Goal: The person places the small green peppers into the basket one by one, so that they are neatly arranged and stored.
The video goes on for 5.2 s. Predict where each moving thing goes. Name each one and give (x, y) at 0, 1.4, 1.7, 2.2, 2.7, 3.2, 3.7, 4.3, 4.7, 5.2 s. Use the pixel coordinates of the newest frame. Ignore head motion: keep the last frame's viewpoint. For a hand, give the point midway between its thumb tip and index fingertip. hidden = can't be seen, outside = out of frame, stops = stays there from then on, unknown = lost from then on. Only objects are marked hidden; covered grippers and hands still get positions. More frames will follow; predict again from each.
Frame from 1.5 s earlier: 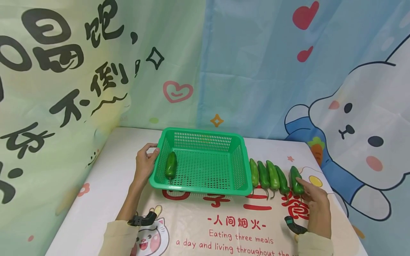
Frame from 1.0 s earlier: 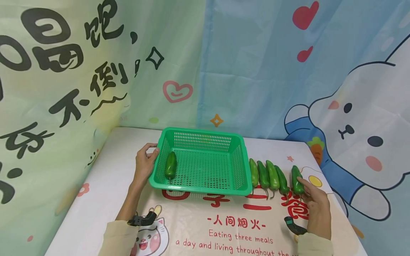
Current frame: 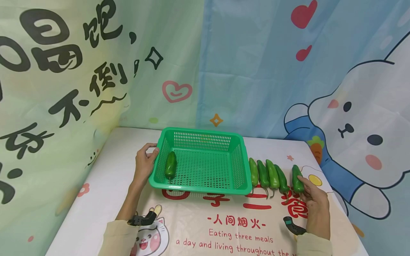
small green pepper: (297, 179) (295, 175) (293, 172) (286, 172) (280, 170) (275, 168) (269, 165) (262, 163) (257, 161) (251, 159)
right hand: (302, 176) (299, 172) (297, 170) (291, 170) (285, 168) (280, 165) (274, 163) (269, 161) (264, 160) (258, 158)

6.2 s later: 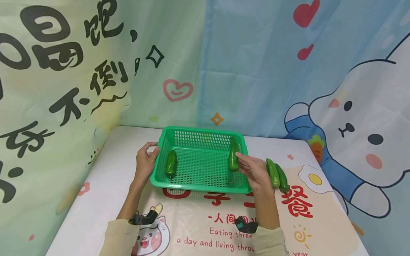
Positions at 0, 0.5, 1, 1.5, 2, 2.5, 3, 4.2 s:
small green pepper: (233, 155) (227, 154) (220, 154) (212, 154) (206, 154) (200, 156) (194, 157) (180, 157)
right hand: (241, 154) (235, 153) (229, 153) (220, 152) (213, 153) (207, 155) (200, 155) (187, 155)

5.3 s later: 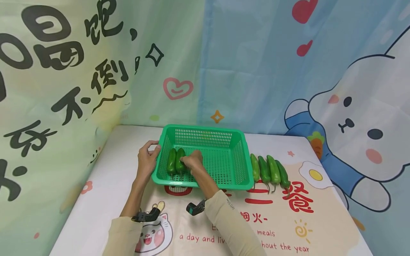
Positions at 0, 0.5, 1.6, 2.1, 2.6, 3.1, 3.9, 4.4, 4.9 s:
right hand: (190, 158) (190, 159) (199, 159) (204, 156) (210, 155) (218, 153) (236, 152) (254, 154) (272, 159)

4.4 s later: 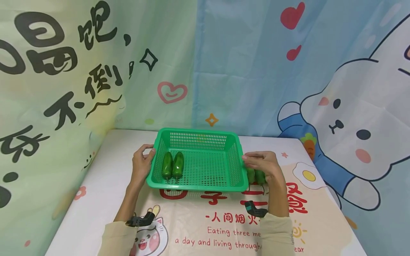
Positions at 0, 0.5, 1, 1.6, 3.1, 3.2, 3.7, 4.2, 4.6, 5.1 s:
right hand: (248, 155) (266, 161) (284, 165) (285, 171) (283, 172) (284, 172) (288, 173) stops

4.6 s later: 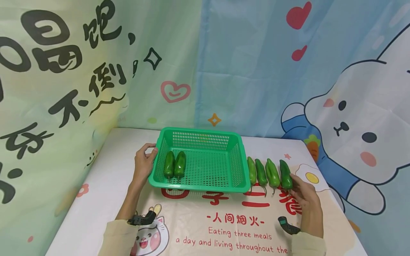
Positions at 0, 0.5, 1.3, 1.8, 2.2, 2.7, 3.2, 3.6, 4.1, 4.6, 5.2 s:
small green pepper: (286, 175) (286, 173) (281, 169) (278, 167) (275, 167) (272, 166) (269, 164) (267, 163) (263, 162) (257, 161) (252, 158)
right hand: (292, 174) (292, 172) (288, 167) (284, 166) (282, 165) (279, 165) (276, 164) (274, 163) (271, 161) (265, 159) (260, 157)

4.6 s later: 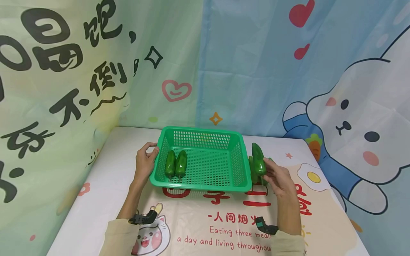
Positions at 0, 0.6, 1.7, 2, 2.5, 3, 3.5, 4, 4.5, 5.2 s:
small green pepper: (259, 160) (254, 158) (243, 153) (240, 152) (233, 153) (227, 154) (221, 154) (213, 155) (207, 155) (198, 158)
right hand: (267, 159) (262, 157) (251, 152) (248, 151) (242, 152) (235, 152) (229, 152) (221, 153) (215, 154) (207, 156)

